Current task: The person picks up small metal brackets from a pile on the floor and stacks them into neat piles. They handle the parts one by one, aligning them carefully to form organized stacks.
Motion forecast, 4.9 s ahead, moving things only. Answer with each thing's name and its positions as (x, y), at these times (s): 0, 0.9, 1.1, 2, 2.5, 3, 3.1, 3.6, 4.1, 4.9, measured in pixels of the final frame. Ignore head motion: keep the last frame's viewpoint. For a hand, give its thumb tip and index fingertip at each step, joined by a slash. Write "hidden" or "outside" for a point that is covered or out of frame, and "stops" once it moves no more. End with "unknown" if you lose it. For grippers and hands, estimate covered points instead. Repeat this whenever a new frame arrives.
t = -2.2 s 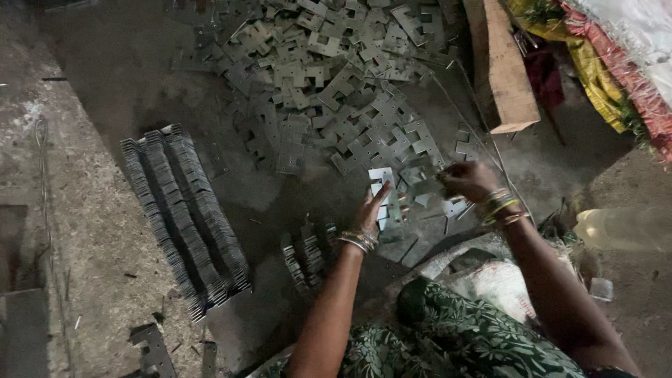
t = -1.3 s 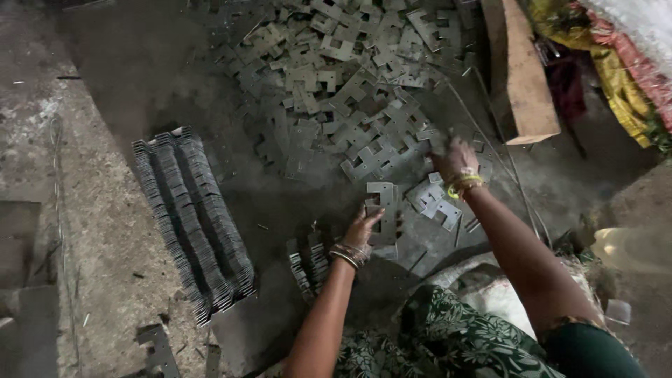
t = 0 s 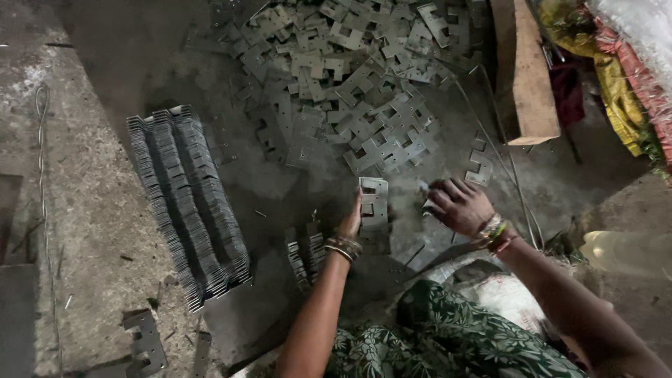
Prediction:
gathered stack of metal brackets: (374, 214) (354, 211) (346, 212) (358, 210) (363, 209) (340, 213) (337, 217) (343, 211) (354, 220) (362, 218)
left hand: (358, 189)/(382, 198) (349, 203)/(356, 200) (323, 202)/(341, 201) (343, 200)/(356, 206) (364, 205)/(370, 205) (333, 209)/(340, 202) (328, 208)/(337, 205) (319, 204)/(324, 196) (337, 205)/(344, 201) (341, 207)/(360, 205)
right hand: (428, 206)/(428, 188) (370, 165)/(361, 140) (369, 160)/(357, 146) (466, 156)/(467, 148) (430, 185)/(443, 174) (351, 141)/(361, 109) (357, 137)/(359, 124) (405, 128)/(398, 121) (413, 174)/(399, 161) (419, 174)/(425, 158)

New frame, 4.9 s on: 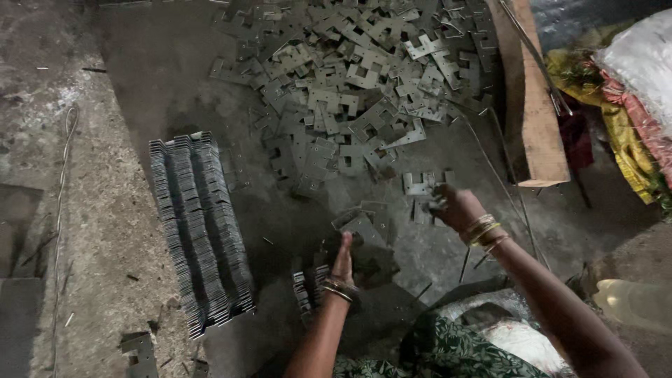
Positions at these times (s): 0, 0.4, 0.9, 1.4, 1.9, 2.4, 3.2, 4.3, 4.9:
gathered stack of metal brackets: (368, 248) (366, 242) (362, 245) (345, 240) (349, 240) (348, 243) (351, 245) (348, 246) (323, 258)
notched metal bracket: hidden hidden hidden (379, 156) (414, 185) (407, 177) hidden hidden hidden
left hand: (347, 236)/(366, 234) (353, 235)/(363, 229) (355, 236)/(359, 233) (332, 237)/(345, 233) (347, 238)/(354, 240) (333, 233)/(345, 226) (330, 236)/(341, 230) (326, 246)/(345, 238) (311, 261)/(324, 255)
right hand: (427, 208)/(433, 191) (435, 208)/(431, 204) (423, 182)/(419, 163) (371, 173)/(378, 149) (418, 209)/(424, 207) (387, 193)/(399, 173) (393, 179)/(393, 164) (376, 213)/(375, 190) (290, 179)/(287, 148)

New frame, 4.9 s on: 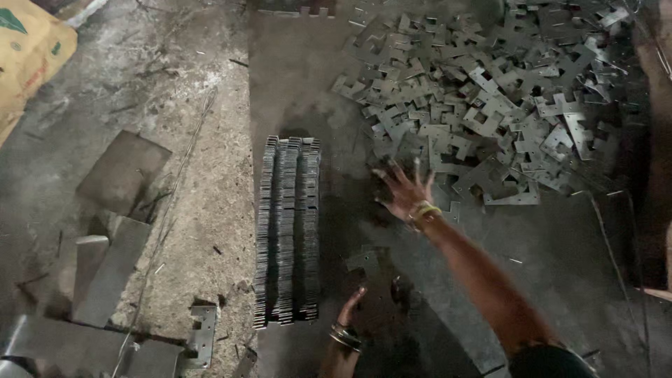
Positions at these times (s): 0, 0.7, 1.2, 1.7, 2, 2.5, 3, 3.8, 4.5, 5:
gathered stack of metal brackets: (376, 286) (399, 299) (401, 297) (402, 292) (405, 296) (415, 294) (417, 293) (434, 286) (438, 286) (483, 294)
notched metal bracket: hidden hidden (466, 222) (471, 208) hidden hidden hidden hidden hidden hidden
notched metal bracket: hidden hidden hidden (472, 250) (470, 250) (429, 284) hidden hidden hidden hidden
left hand: (363, 285)/(377, 283) (388, 292)/(401, 291) (396, 286)/(415, 290) (394, 287)/(415, 289) (395, 291)/(411, 288) (391, 284)/(412, 281) (397, 277)/(415, 283) (410, 273)/(429, 276) (422, 278)/(433, 286) (478, 306)/(491, 265)
right hand: (371, 200)/(376, 169) (501, 290)/(505, 264) (465, 236)/(465, 220) (478, 220)/(475, 219) (477, 255)/(468, 230) (481, 279)/(483, 257) (474, 282)/(477, 274) (464, 295)/(465, 268) (463, 297)/(464, 279) (473, 303)/(509, 271)

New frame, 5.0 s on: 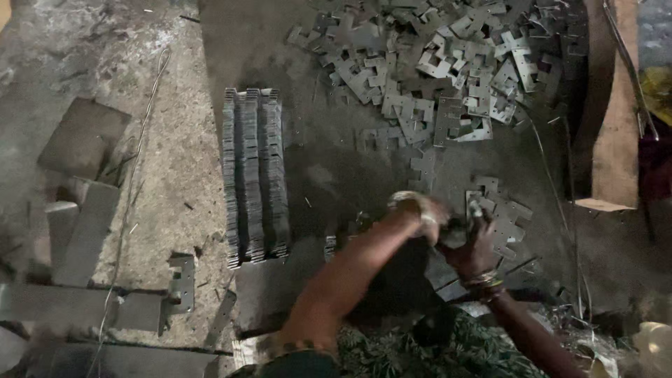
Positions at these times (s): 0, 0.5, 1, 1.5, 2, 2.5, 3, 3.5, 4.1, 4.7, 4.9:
gathered stack of metal brackets: (446, 229) (412, 221) (423, 222) (425, 221) (420, 214) (424, 208) (429, 203) (430, 212) (428, 223) (256, 178) (241, 117)
long flat metal strip with bent end: (80, 308) (80, 308) (80, 308) (80, 308) (80, 308) (80, 308) (69, 300) (23, 312) (276, 172) (266, 193) (262, 188)
left hand: (443, 241)/(453, 204) (415, 204)/(409, 175) (410, 190)/(406, 183) (408, 189)/(409, 185) (409, 222)/(402, 193) (191, 276)/(171, 275) (170, 261)/(152, 248) (96, 316)/(73, 301) (299, 266)/(315, 248) (305, 282)/(314, 265) (305, 280)/(315, 263)
right hand: (437, 237)/(466, 203) (434, 239)/(439, 218) (436, 229)/(446, 199) (425, 234)/(449, 207) (438, 221)/(450, 197) unknown

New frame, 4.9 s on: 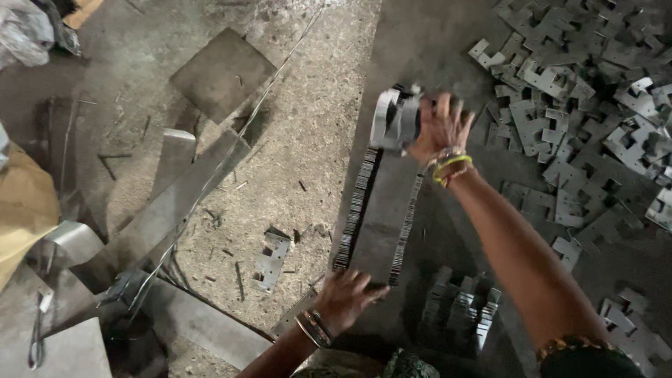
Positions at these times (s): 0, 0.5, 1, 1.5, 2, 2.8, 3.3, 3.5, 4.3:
short stack of metal brackets: (460, 310) (460, 310) (444, 322) (448, 263) (395, 147) (397, 136) stops
long flat metal strip with bent end: (385, 200) (387, 192) (385, 192) (384, 191) (382, 208) (367, 188) stops
heap of loose metal brackets: (593, 121) (593, 121) (593, 121) (593, 121) (593, 121) (593, 121) (593, 121) (593, 121) (578, 124)
left hand: (368, 298)/(386, 286) (354, 285)/(374, 272) (360, 288)/(371, 258) (362, 289)/(363, 265) (391, 305)/(380, 282) (331, 295)/(342, 258) (396, 276)/(417, 237) (403, 259)/(423, 224) (408, 268)/(428, 233)
right hand: (399, 154)/(418, 102) (446, 300)/(454, 250) (431, 316)/(436, 283) (430, 274)/(438, 251) (395, 174)/(402, 133) outside (670, 256)/outside outside (571, 228)/(582, 220)

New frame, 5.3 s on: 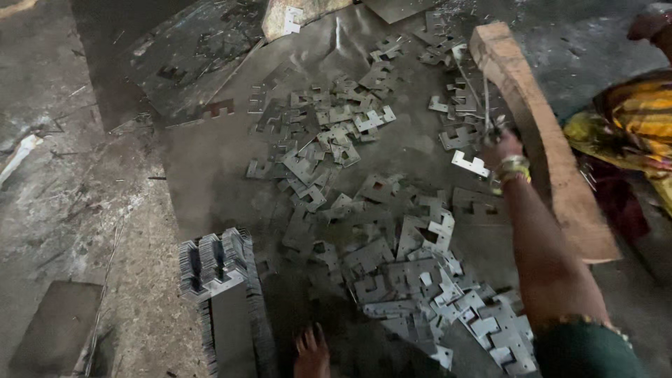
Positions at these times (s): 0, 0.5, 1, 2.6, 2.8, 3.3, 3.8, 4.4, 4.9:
two-pronged wire hook: (483, 110) (499, 146) (517, 186) (433, 247) (449, 261) (523, 232) (532, 242) stops
heap of loose metal brackets: (383, 231) (381, 226) (393, 217) (393, 231) (395, 242) (406, 257) stops
small bunch of metal brackets: hidden hidden hidden hidden hidden hidden (400, 279) (399, 282) (389, 316)
left hand: (315, 348)/(320, 321) (340, 366)/(319, 316) (348, 353)/(316, 307) (362, 361)/(323, 307) (362, 361)/(322, 310) (382, 337)/(385, 321) (395, 302)/(397, 291) (391, 308)/(395, 294) (350, 290)/(371, 282)
right hand: (480, 137)/(488, 127) (486, 266)/(494, 255) (508, 214)/(519, 201) (473, 269)/(469, 262) (501, 316)/(504, 293) (555, 291)/(575, 269) (420, 301)/(421, 270) (429, 292)/(422, 281) (428, 302)/(430, 282)

